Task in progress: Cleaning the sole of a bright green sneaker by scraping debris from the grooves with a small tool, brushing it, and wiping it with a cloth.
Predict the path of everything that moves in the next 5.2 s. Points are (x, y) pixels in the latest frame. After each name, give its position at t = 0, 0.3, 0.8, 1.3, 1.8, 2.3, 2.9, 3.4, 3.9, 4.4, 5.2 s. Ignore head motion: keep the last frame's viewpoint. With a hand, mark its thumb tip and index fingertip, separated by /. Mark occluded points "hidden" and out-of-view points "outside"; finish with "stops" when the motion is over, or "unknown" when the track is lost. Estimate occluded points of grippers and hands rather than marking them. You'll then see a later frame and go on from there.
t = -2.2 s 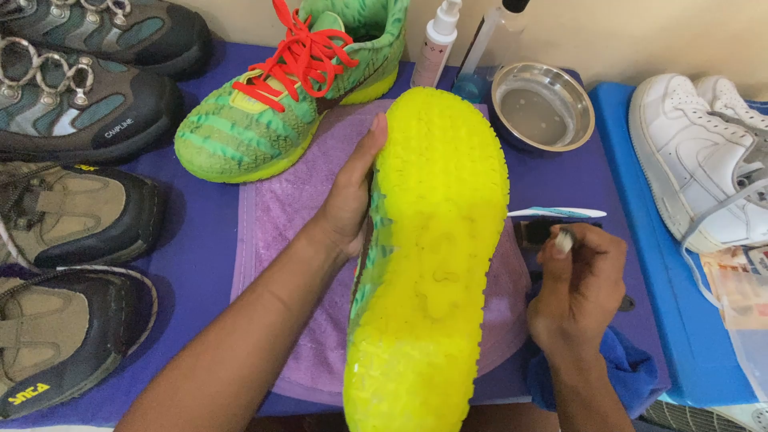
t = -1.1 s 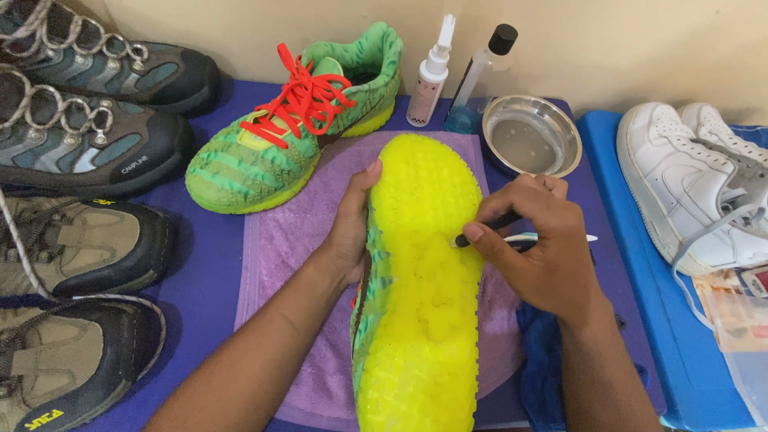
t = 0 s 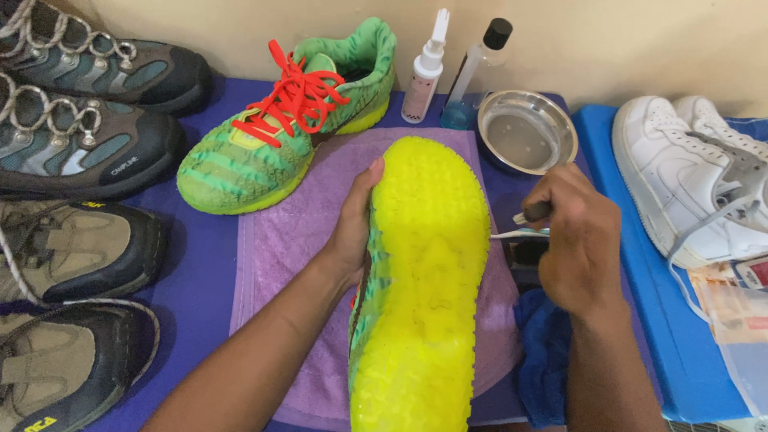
green sneaker with neon yellow sole: (422, 294) (406, 300) (429, 223) (405, 211) (377, 222) (347, 216) (397, 237) (406, 253) stops
small black-handled cleaning brush: (535, 212) (445, 286) (520, 162) (495, 153) (500, 255) (467, 250) (527, 178) (533, 182) (524, 176) (527, 164) (510, 178)
left hand: (382, 164)/(430, 171) (395, 170)/(432, 191) (323, 142)/(419, 155) (363, 170)/(343, 107) (349, 176)/(358, 123) (353, 170)/(386, 125) (370, 172)/(376, 122) (394, 181)/(390, 127) (393, 184)/(383, 115) (396, 190)/(386, 116) (394, 193)/(385, 121)
right hand: (568, 210)/(533, 228) (451, 348)/(435, 306) (424, 251)/(525, 198) (420, 182)/(491, 185) (443, 265)/(423, 230) (445, 267)/(462, 265) (533, 194)/(538, 162) (532, 177)/(528, 158) (526, 197)/(526, 181) (525, 184)/(524, 180) (512, 190)/(510, 177)

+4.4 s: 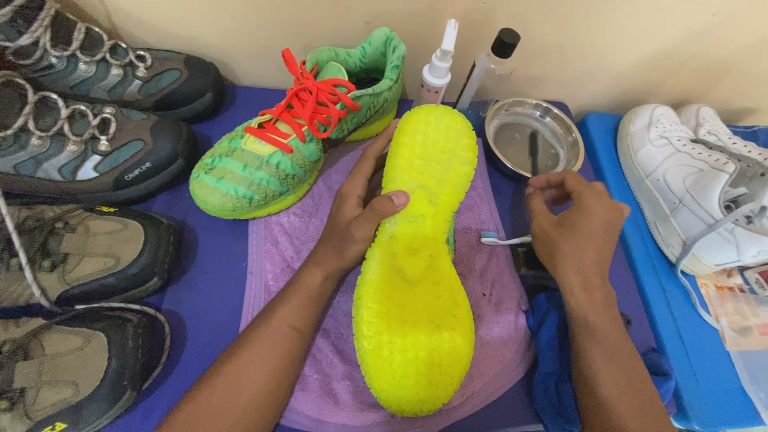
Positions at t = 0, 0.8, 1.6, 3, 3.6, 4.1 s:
small black-handled cleaning brush: (534, 172) (518, 185) (453, 211) (476, 197) (494, 232) (495, 201)
left hand: (407, 195)/(396, 122) (405, 197)/(396, 127) (407, 194)/(396, 130) (401, 185)/(426, 149) (400, 189)/(422, 151) (390, 185)/(426, 150)
right hand: (532, 191)/(531, 187) (520, 197)/(518, 184) (393, 244)/(442, 211) (418, 198)/(467, 193) (436, 272)/(461, 250) (441, 215)/(483, 201)

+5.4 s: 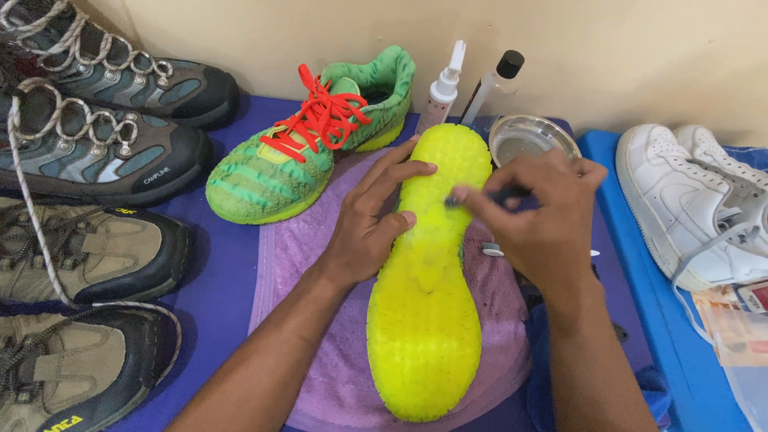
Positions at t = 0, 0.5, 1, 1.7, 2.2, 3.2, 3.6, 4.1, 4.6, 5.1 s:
small black-handled cleaning brush: (510, 193) (531, 191) (529, 193) (504, 168) (512, 160) (520, 161) (520, 151) (497, 145) (478, 155) (485, 173)
left hand: (408, 221)/(431, 170) (412, 218)/(429, 172) (412, 215)/(428, 168) (413, 215)/(426, 170) (414, 216)/(427, 170) (417, 216)/(428, 172) (416, 217)/(429, 171) (418, 215)/(406, 141) (423, 217)/(409, 141) (413, 224)/(417, 146)
right hand: (453, 193)/(487, 202) (484, 177)/(505, 191) (486, 192)/(505, 197) (450, 185)/(482, 170) (457, 180)/(489, 170) (465, 174)/(498, 177) (458, 165)/(487, 160) (443, 149)/(469, 145) (423, 161)/(450, 161) (434, 194)/(457, 182)

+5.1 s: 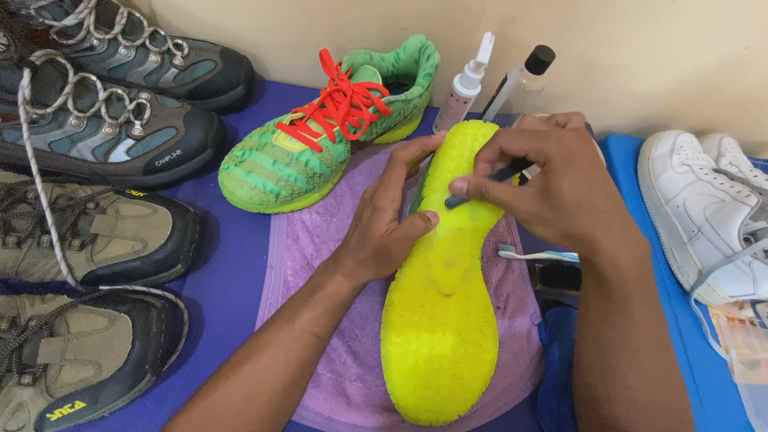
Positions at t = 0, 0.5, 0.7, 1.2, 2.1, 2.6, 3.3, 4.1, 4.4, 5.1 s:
small black-handled cleaning brush: (506, 172) (527, 146) (515, 170) (554, 149) (535, 136) (548, 163) (561, 166) (543, 164) (522, 186) (475, 216)
left hand: (429, 221)/(437, 140) (429, 222)/(449, 159) (430, 222)/(442, 150) (429, 221)/(453, 170) (425, 219)/(447, 165) (426, 201)/(441, 129) (424, 204)/(461, 157) (429, 208)/(464, 159) (427, 205)/(466, 158) (428, 198)/(470, 163)
right hand: (452, 192)/(476, 180) (462, 164)/(490, 165) (459, 187)/(483, 179) (494, 152)/(517, 163) (474, 133)/(503, 136) (493, 166)/(519, 172) (499, 188)/(525, 185) (471, 188)/(508, 177) (461, 213)/(477, 210) (429, 243)/(455, 228)

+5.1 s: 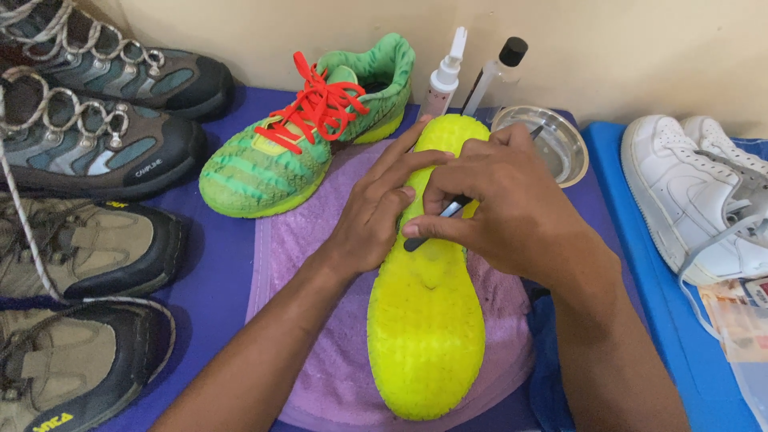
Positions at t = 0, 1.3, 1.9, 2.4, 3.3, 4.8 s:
small black-handled cleaning brush: (454, 209) (447, 262) (439, 262) (428, 291) (436, 311) (478, 330)
left hand: (407, 194)/(447, 157) (413, 196)/(450, 163) (419, 191)/(452, 163) (424, 193)/(452, 165) (425, 194)/(452, 164) (425, 212)/(451, 163)
right hand: (410, 238)/(434, 222) (403, 289)/(427, 277) (393, 281)/(421, 271) (381, 327)/(406, 308) (377, 362)/(411, 341) (418, 348)/(453, 337)

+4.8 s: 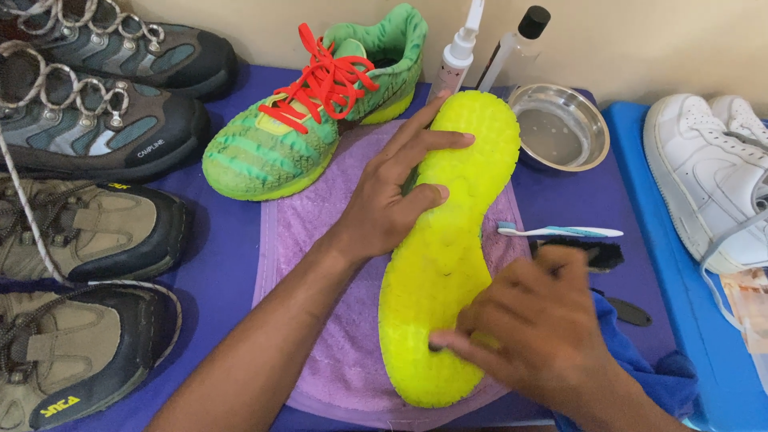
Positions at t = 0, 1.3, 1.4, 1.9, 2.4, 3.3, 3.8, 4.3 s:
small black-handled cleaning brush: (492, 318) (497, 341) (509, 332) (504, 344) (519, 334) (477, 343) (464, 337) (485, 247)
left hand: (437, 195)/(466, 143) (436, 194)/(469, 146) (437, 194)/(469, 145) (436, 195)/(469, 145) (438, 193)/(469, 146) (438, 194)/(469, 145) (439, 194)/(470, 145) (422, 181)/(472, 145)
right hand: (429, 335)/(465, 325) (425, 389)/(473, 373) (446, 373)/(485, 350) (431, 389)/(474, 377) (434, 365)/(485, 361) (387, 385)/(445, 388) (372, 386)/(425, 378) (386, 300)/(431, 283)

